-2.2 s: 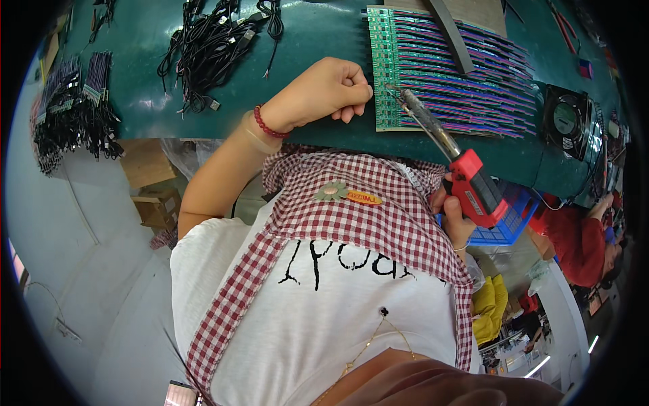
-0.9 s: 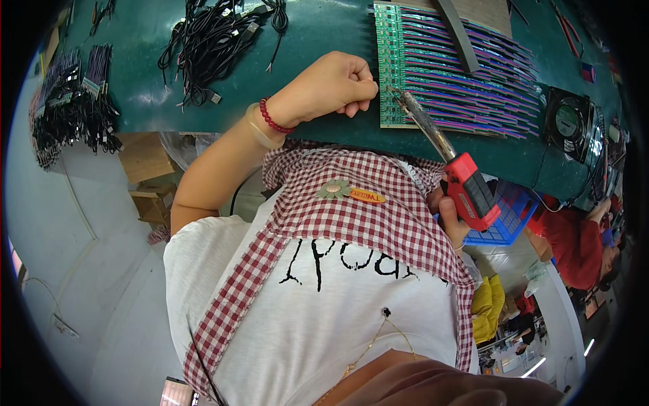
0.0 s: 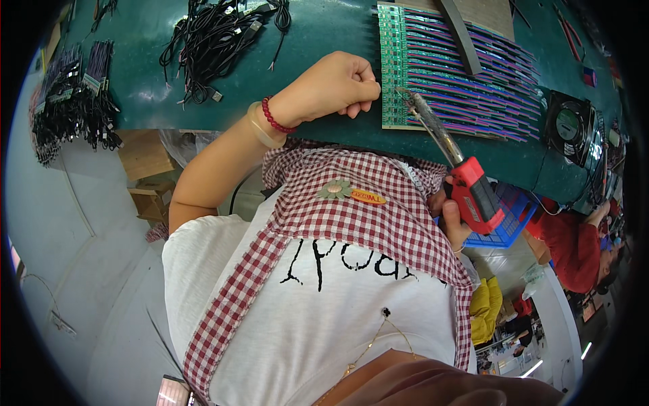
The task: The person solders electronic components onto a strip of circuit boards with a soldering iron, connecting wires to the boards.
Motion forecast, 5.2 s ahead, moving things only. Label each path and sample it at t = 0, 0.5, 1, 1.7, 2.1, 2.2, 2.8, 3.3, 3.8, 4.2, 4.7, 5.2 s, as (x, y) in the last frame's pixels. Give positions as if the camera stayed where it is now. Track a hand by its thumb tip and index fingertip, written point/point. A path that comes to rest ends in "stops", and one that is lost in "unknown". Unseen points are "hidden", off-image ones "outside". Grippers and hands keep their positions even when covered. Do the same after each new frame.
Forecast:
red soldering gun: (471, 181) (510, 181) (524, 178) (490, 133) (498, 150) (499, 163) (465, 184) stops
left hand: (380, 91)/(370, 95) outside outside (427, 147)/(418, 140) (374, 107)/(369, 112) (372, 101)/(366, 107) (378, 98)/(371, 105) (379, 100)/(370, 105) unknown
right hand: (446, 202)/(450, 176) (490, 197)/(486, 166) (503, 194)/(499, 160) (429, 153)/(457, 123) (453, 164)/(467, 140) (470, 179)/(472, 153) (442, 207)/(437, 197) (435, 209)/(435, 198) (437, 206)/(438, 193) (436, 210)/(438, 195) (441, 210)/(441, 188) (439, 210)/(442, 188)

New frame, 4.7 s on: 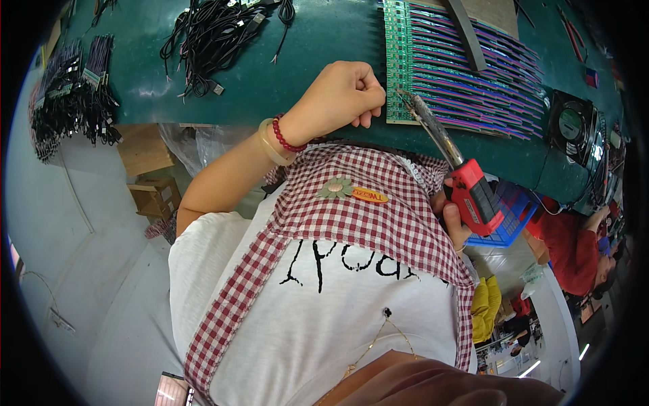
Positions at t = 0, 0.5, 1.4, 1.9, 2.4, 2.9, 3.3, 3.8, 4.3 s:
red soldering gun: (471, 184) (468, 184) (502, 187) (516, 184) (522, 180) (506, 130) (493, 129) (470, 129) (498, 159)
left hand: (383, 93)/(375, 99) (383, 93)/(375, 99) outside outside outside (441, 144)/(440, 140) (420, 160)/(435, 161) (413, 153)/(412, 144) (372, 116)/(369, 124)
right hand: (444, 208)/(444, 185) (442, 207)/(444, 185) (482, 206)/(478, 173) (495, 201)/(487, 167) (501, 199)/(493, 162) (452, 143)/(475, 118) (441, 161)/(459, 126) (424, 150)/(433, 141) (466, 185)/(471, 146)

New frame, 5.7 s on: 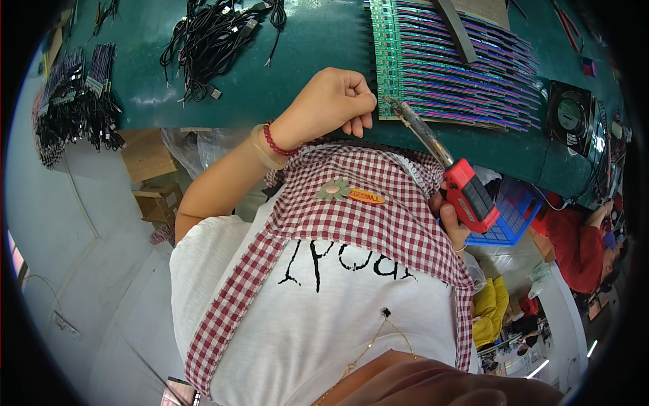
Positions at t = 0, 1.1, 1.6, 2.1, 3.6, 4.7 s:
red soldering gun: (463, 183) (463, 184) (467, 184) (474, 186) (577, 239) (462, 130)
right hand: (439, 206)/(441, 192) (438, 206)/(439, 193) (440, 207)/(442, 191) (446, 207)/(449, 181) (566, 227)/(570, 213) (419, 152)/(432, 127)

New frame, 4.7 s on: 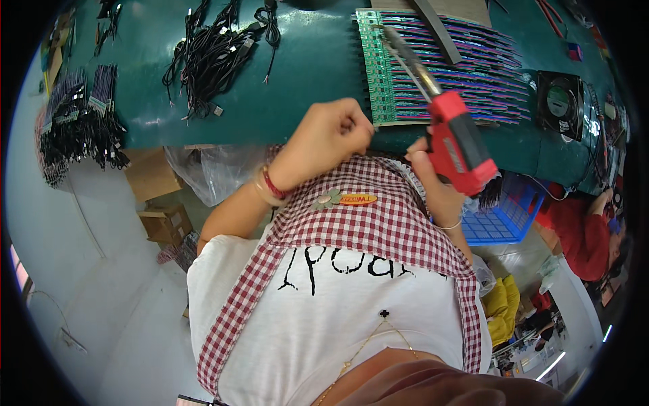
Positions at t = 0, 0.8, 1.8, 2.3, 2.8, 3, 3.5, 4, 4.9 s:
red soldering gun: (454, 130) (460, 188) (460, 193) (472, 189) (504, 171) (488, 162) (444, 88) (427, 80) (446, 78)
left hand: (370, 130)/(365, 134) (369, 116)/(362, 122) (371, 116)/(362, 121) (369, 115)/(361, 119) (294, 50)/(304, 43) (270, 48)/(278, 35) (375, 110)/(375, 109) (373, 120)/(374, 118) (364, 123)/(359, 123)
right hand: (416, 155)/(426, 129) (434, 209)/(436, 199) (433, 213)/(437, 200) (445, 210)/(449, 189) (485, 187)/(478, 162) (472, 179)/(471, 157) (410, 125)/(422, 99) (402, 116)/(417, 99) (412, 110)/(420, 102)

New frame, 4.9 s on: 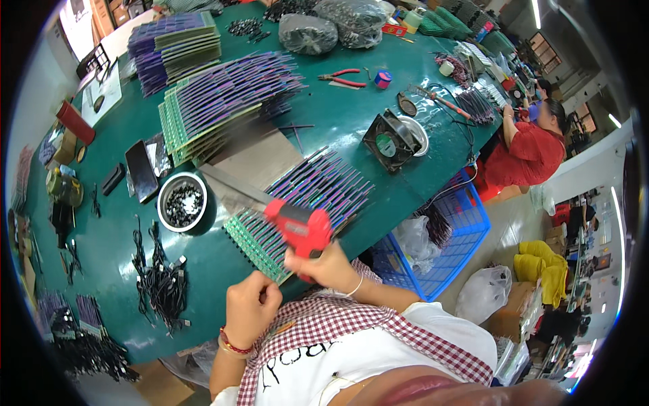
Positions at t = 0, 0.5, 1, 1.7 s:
red soldering gun: (295, 222) (286, 194) (284, 201) (282, 202)
left hand: (270, 285)/(267, 287) (269, 247)/(264, 251) (274, 255)/(270, 259) (265, 253)/(261, 252)
right hand: (289, 258)/(292, 249) (280, 236)/(278, 226) (277, 244)/(276, 239) (276, 244)/(274, 227)

